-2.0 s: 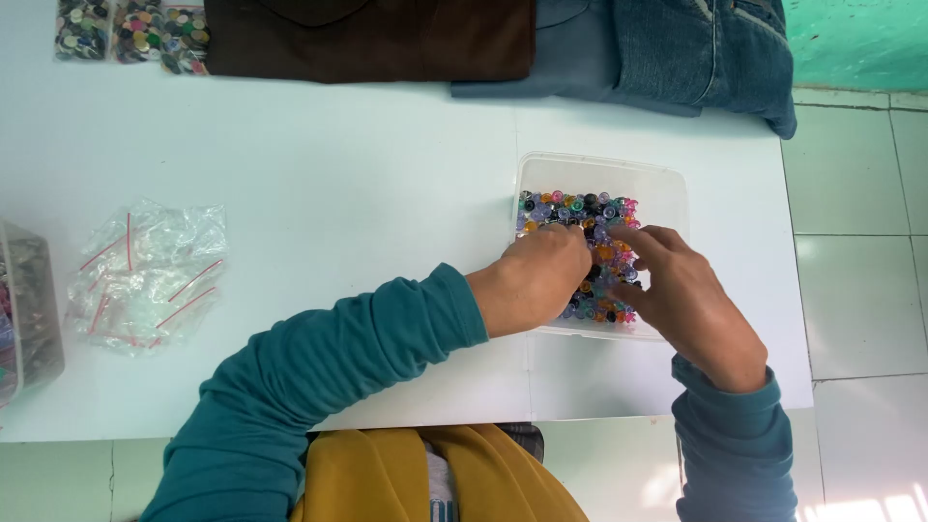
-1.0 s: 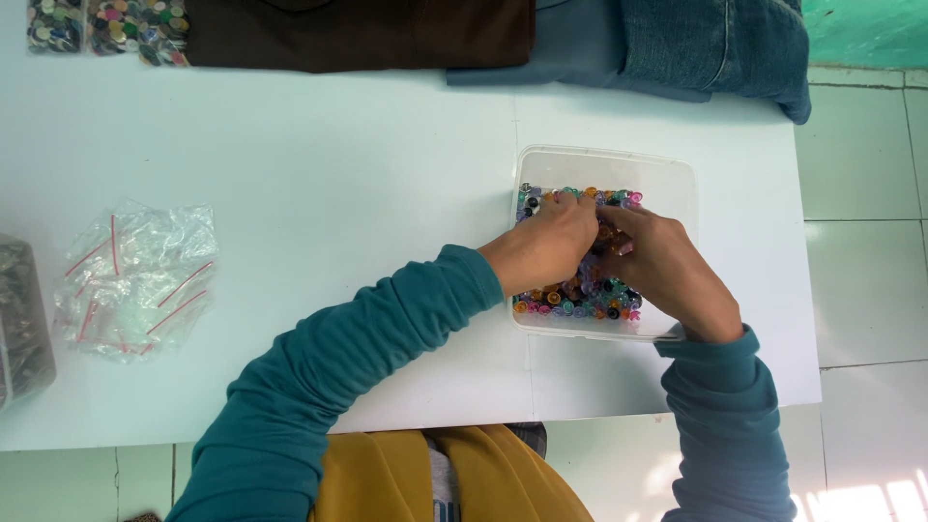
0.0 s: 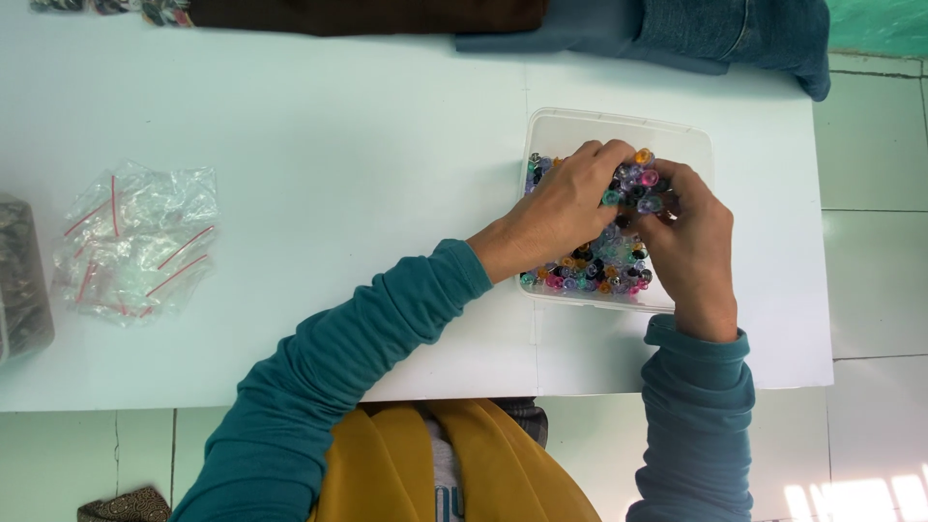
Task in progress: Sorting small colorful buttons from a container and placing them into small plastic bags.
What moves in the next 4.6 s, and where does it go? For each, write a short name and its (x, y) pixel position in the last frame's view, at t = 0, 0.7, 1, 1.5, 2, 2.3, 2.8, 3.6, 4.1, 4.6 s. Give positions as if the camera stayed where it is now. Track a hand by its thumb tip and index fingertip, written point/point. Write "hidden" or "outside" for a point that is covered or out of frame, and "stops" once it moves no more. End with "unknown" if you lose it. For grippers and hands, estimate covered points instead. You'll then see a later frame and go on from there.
orange button: hidden hidden hidden hidden hidden hidden hidden (553, 166) (389, 199) (389, 198)
orange button: hidden hidden hidden hidden hidden hidden hidden (602, 165) (414, 199) (413, 199)
left hand: (613, 206)/(634, 155) (612, 186)/(641, 168) (587, 191)/(595, 180) (557, 201)/(565, 201) (571, 198)/(582, 195) (594, 184)/(602, 186) (605, 179)/(607, 186) (547, 180)/(545, 161) (378, 211)/(372, 197) (421, 188)/(423, 163)
right hand: (633, 212)/(647, 169) (638, 195)/(631, 183) (607, 225)/(600, 211) (607, 231)/(603, 217) (627, 219)/(621, 205) (647, 200)/(642, 186) (645, 193)/(643, 183) (596, 185)/(603, 171) (397, 205)/(396, 191) (471, 215)/(466, 195)

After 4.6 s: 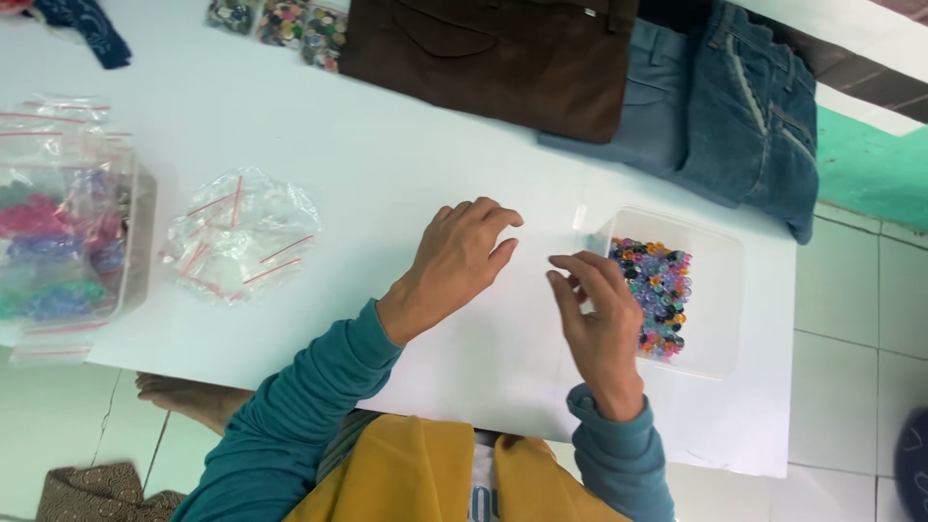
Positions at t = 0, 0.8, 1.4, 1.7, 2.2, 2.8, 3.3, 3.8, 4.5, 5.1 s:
orange button: hidden hidden (603, 271) (478, 275) (452, 265) stops
orange button: hidden hidden (629, 280) (510, 289) (469, 270) stops
orange button: hidden hidden hidden hidden hidden hidden hidden hidden (600, 236) (457, 291)
left hand: (510, 244)/(515, 224) (646, 254)/(647, 263) (608, 275)/(602, 265) (482, 279)/(469, 272) (453, 271)/(444, 259) (620, 249)/(621, 255) (656, 244)/(649, 260) (659, 243)/(650, 260) (599, 241)/(600, 240) (454, 296)/(455, 286)
right hand: (553, 275)/(554, 260) (657, 297)/(656, 285) (637, 283)/(642, 270) (509, 297)/(511, 281) (470, 272)/(475, 257) (675, 257)/(673, 246) (672, 264)/(666, 261) (678, 267)/(670, 263) (656, 262)/(655, 257) (576, 317)/(578, 311)

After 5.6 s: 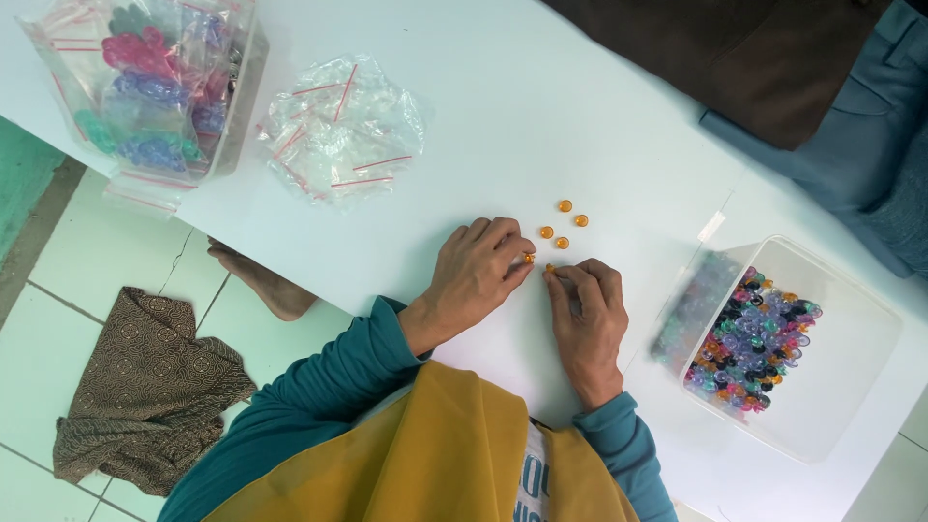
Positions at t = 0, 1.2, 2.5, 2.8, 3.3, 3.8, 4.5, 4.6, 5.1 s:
orange button: hidden hidden hidden (592, 271) (515, 281) stops
orange button: hidden hidden hidden (673, 344) (535, 294) stops
left hand: (528, 262)/(528, 251) (709, 334)/(703, 348) (783, 317)/(751, 322) (600, 277)/(597, 270) (517, 286)/(515, 273) (530, 288)/(531, 273) (747, 339)/(735, 348) (728, 337)/(723, 347) (715, 336)/(716, 337)
right hand: (552, 274)/(563, 273) (761, 382)/(746, 363) (764, 350)/(773, 345) (684, 353)/(692, 345) (543, 299)/(548, 292) (551, 307)/(555, 296) (753, 365)/(759, 356) (743, 372)/(748, 358) (732, 370)/(741, 357)

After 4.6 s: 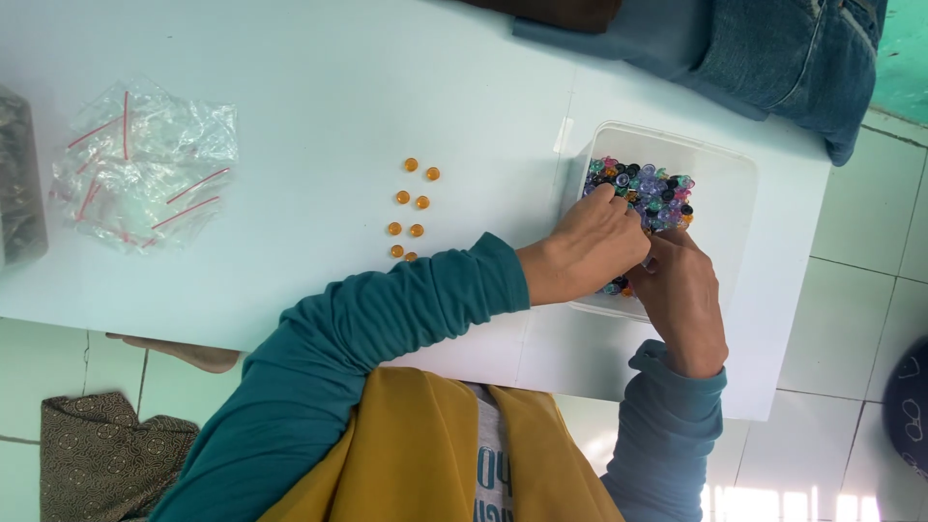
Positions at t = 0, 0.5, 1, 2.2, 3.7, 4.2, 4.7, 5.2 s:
small clear zip bag: hidden hidden hidden hidden (247, 123) (402, 123) (392, 137) (385, 146)
left hand: (614, 238)/(612, 249) (605, 241)/(606, 242) (607, 237)/(610, 236) (420, 155)/(416, 142) (236, 147)/(250, 144) (380, 127)/(368, 139) (374, 135)/(354, 155) (360, 132)/(355, 160)
right hand: (635, 266)/(637, 251) (623, 269)/(630, 252) (619, 263)/(632, 254) (431, 161)/(439, 147) (294, 184)/(293, 181) (430, 161)/(428, 139) (394, 171)/(407, 143) (393, 168)/(403, 155)

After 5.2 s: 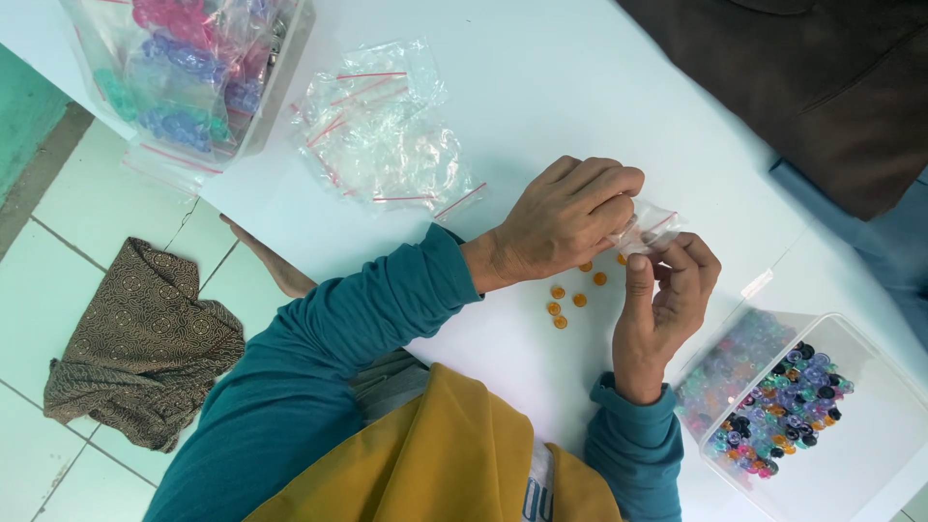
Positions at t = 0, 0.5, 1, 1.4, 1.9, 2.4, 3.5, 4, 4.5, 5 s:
small clear zip bag: (644, 229) (637, 247) (614, 175) (621, 203) (619, 222) (618, 209) (623, 240) (621, 245) (621, 226) (622, 231)
orange button: (608, 239) (608, 239) (608, 239) (608, 239) (608, 239) hidden (659, 261) (640, 255) hidden hidden
orange button: (622, 258) (622, 258) (622, 258) (622, 258) (622, 258) (622, 258) (666, 272) hidden hidden hidden
left hand: (629, 205)/(606, 225) (647, 279)/(686, 220) (622, 214)/(643, 150) (628, 243)/(654, 180) (630, 266)/(661, 197) (630, 252)/(657, 179) (632, 292)/(673, 219) (636, 296)/(672, 228) (634, 270)/(666, 205) (630, 273)/(665, 212)
right hand: (640, 253)/(649, 242) (640, 251)/(645, 256) (667, 249)/(678, 236) (632, 233)/(645, 225) (642, 248)/(655, 234) (656, 247)/(671, 230) (659, 269)/(678, 256) (649, 272)/(672, 253) (607, 275)/(602, 275) (616, 274)/(622, 283)

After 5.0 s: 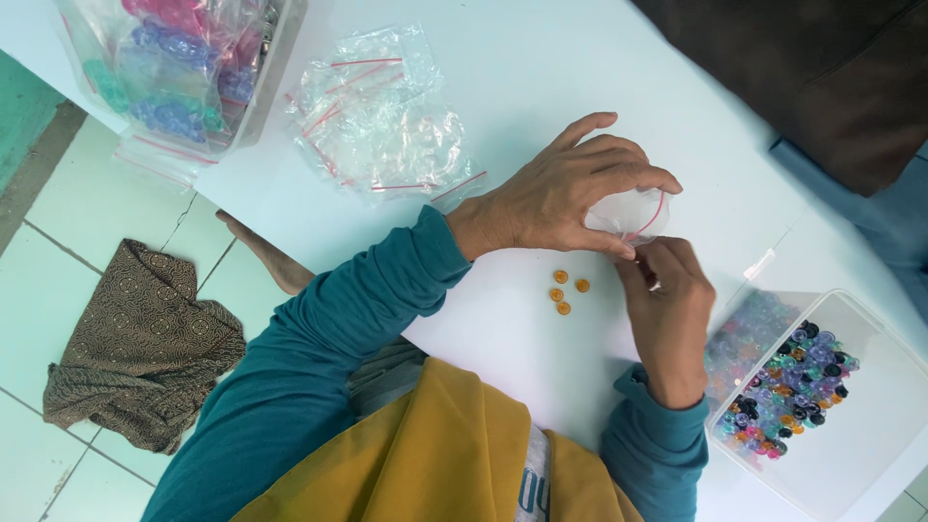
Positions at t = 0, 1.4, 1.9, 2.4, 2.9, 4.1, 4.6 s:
small clear zip bag: (629, 212) (626, 196) (633, 213) (632, 226) (629, 194) (636, 238) (644, 226)
orange button: (560, 276) (564, 276) (632, 270) (644, 226) hidden hidden hidden
orange button: (581, 286) hidden (637, 274) (659, 258) hidden hidden hidden
orange button: (555, 294) (555, 294) (555, 294) (555, 294) (555, 294) (650, 257) hidden
orange button: (563, 307) (563, 307) (563, 307) (563, 307) (563, 307) (659, 271) hidden
left hand: (638, 254)/(672, 190) (637, 242)/(669, 168) (635, 256)/(674, 190) (638, 271)/(676, 207) (636, 242)/(670, 167) (646, 281)/(681, 221) (657, 259)/(699, 200)
right hand: (622, 257)/(629, 266) (571, 288)/(570, 265) (631, 279)/(636, 262) (651, 258)/(667, 240) (601, 289)/(608, 263) (649, 269)/(664, 250) (700, 259)/(726, 240)

